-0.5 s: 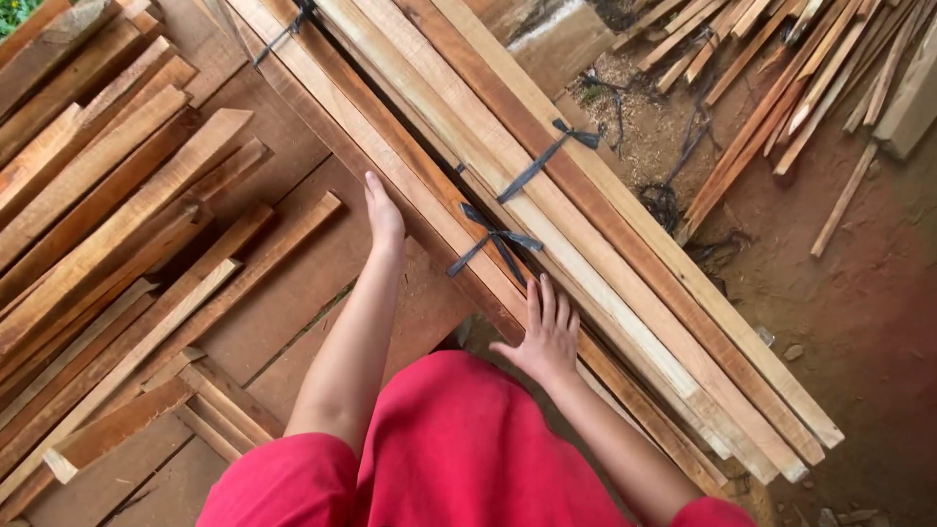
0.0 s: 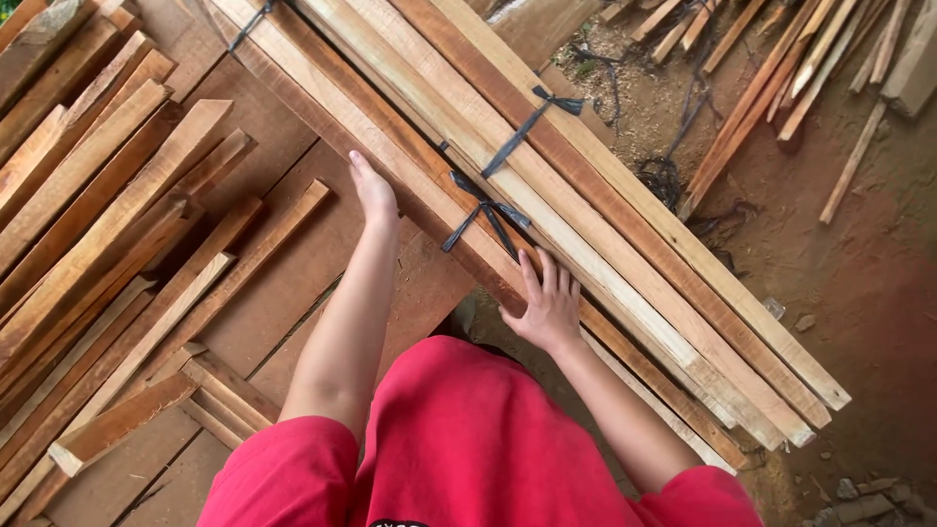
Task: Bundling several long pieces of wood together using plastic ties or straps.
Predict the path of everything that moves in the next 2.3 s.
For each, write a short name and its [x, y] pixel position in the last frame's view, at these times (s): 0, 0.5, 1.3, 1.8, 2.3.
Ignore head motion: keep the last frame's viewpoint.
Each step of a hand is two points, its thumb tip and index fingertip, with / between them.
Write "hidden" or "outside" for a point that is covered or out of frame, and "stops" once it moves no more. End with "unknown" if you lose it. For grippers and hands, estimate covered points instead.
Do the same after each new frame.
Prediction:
tied bundle of long reddish wooden slats: [445, 202] [454, 195] [432, 203] [418, 202] [429, 221]
left hand: [353, 151]/[354, 163] [365, 136]/[366, 143] [325, 148]/[322, 155] [299, 155]/[289, 157] [313, 159]/[319, 180]
right hand: [505, 309]/[521, 248] [528, 338]/[527, 329] [628, 373]/[580, 348] [636, 358]/[576, 346] [661, 403]/[604, 371]

